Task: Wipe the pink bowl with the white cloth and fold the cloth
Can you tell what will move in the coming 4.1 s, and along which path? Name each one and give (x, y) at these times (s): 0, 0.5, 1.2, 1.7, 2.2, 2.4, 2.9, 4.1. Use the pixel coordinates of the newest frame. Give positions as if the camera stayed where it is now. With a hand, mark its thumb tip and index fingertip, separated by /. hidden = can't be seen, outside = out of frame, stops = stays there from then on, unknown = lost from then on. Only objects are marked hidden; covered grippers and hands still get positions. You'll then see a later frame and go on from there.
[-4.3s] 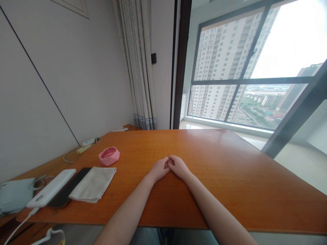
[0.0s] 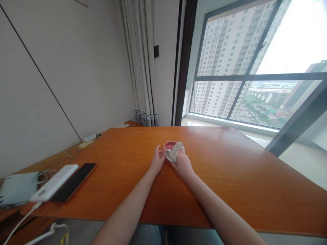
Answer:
white cloth: (175, 152) (173, 152) (175, 154) (176, 155) (172, 158) (174, 156) (178, 155) hidden
left hand: (167, 151)/(166, 147) (165, 150)/(162, 147) (168, 152)/(164, 147) (169, 154)/(159, 145) (163, 151)/(161, 147) (167, 154)/(160, 146) (172, 157)/(159, 145) (167, 153)/(160, 142)
right hand: (170, 161)/(169, 156) (168, 161)/(166, 156) (173, 163)/(171, 162) (174, 163)/(170, 162) (173, 163)/(170, 165) (172, 164)/(170, 163) (172, 162)/(170, 160) unknown

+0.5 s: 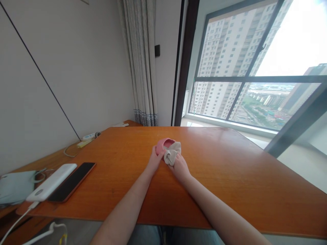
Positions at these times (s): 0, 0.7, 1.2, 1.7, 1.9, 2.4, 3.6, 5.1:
left hand: (165, 150)/(162, 147) (168, 152)/(164, 147) (169, 154)/(159, 145) (163, 151)/(161, 147) (167, 154)/(160, 145) (172, 157)/(159, 144) (168, 153)/(160, 142) (168, 153)/(155, 144)
right hand: (168, 161)/(166, 156) (173, 163)/(171, 162) (174, 163)/(170, 162) (173, 163)/(170, 165) (172, 164)/(170, 163) (172, 163)/(170, 160) unknown

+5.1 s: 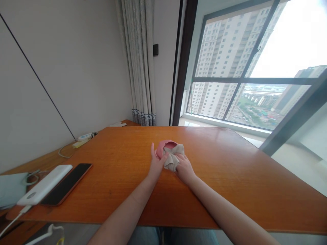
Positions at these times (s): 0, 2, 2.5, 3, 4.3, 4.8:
pink bowl: (165, 148) (163, 150) (172, 161) hidden (173, 165) (172, 160)
white cloth: (174, 156) (175, 149) (176, 149) stops
left hand: (167, 153)/(153, 144) (166, 151)/(159, 146) (166, 151)/(171, 152) unknown
right hand: (172, 164)/(170, 164) (173, 156)/(171, 149) (180, 153)/(177, 155) (180, 151)/(177, 151) (179, 153)/(176, 152) (180, 154)/(176, 151)

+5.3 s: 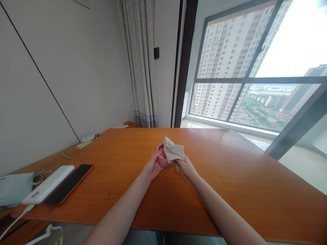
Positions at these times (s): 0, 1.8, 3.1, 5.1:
pink bowl: (164, 157) (171, 157) (159, 150) (175, 168)
left hand: (162, 152)/(164, 146) (170, 157)/(168, 149) (158, 150)/(156, 147) (168, 156)/(174, 158)

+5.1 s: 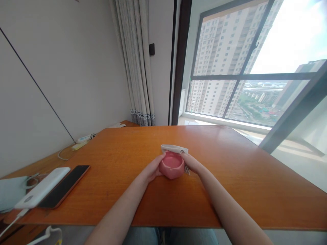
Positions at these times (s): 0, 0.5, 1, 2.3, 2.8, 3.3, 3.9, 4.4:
pink bowl: (172, 165) (166, 155) (166, 156) (167, 155) (167, 153) (169, 151) (170, 156) (165, 149)
white cloth: (175, 150) (178, 149) (177, 147) (178, 160) (178, 157) (179, 157) (180, 161) (177, 157)
left hand: (165, 154)/(171, 156) (162, 151)/(160, 150) (160, 149)/(163, 149) (163, 152)/(160, 149) (163, 152)/(160, 153) (161, 151)/(165, 152) (162, 151)/(167, 155) (160, 150)/(161, 149)

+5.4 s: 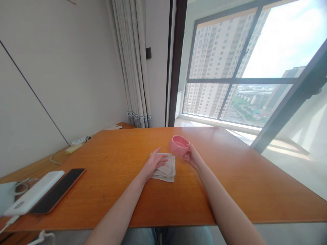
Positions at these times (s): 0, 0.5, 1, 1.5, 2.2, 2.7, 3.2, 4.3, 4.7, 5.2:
pink bowl: (180, 146) (206, 146) (207, 147) stops
white cloth: (165, 167) (165, 167) (164, 167) (164, 167) (156, 162) (164, 157) (161, 154) (163, 156) stops
left hand: (163, 155)/(163, 149) (170, 166)/(170, 161) (169, 177)/(171, 170) (168, 178)/(170, 172) (143, 148)/(141, 148) (144, 157)/(142, 157) (142, 159)/(142, 158) (146, 162)/(148, 166) (144, 158)/(141, 157) (145, 158)/(144, 153)
right hand: (185, 145)/(183, 148) (210, 145)/(215, 148) (211, 146)/(214, 147) (213, 146)/(215, 147) (171, 164)/(172, 154) (184, 153)/(186, 154) (183, 154)/(179, 150) (184, 162)/(183, 163) (182, 152)/(180, 151) (169, 162)/(170, 155)

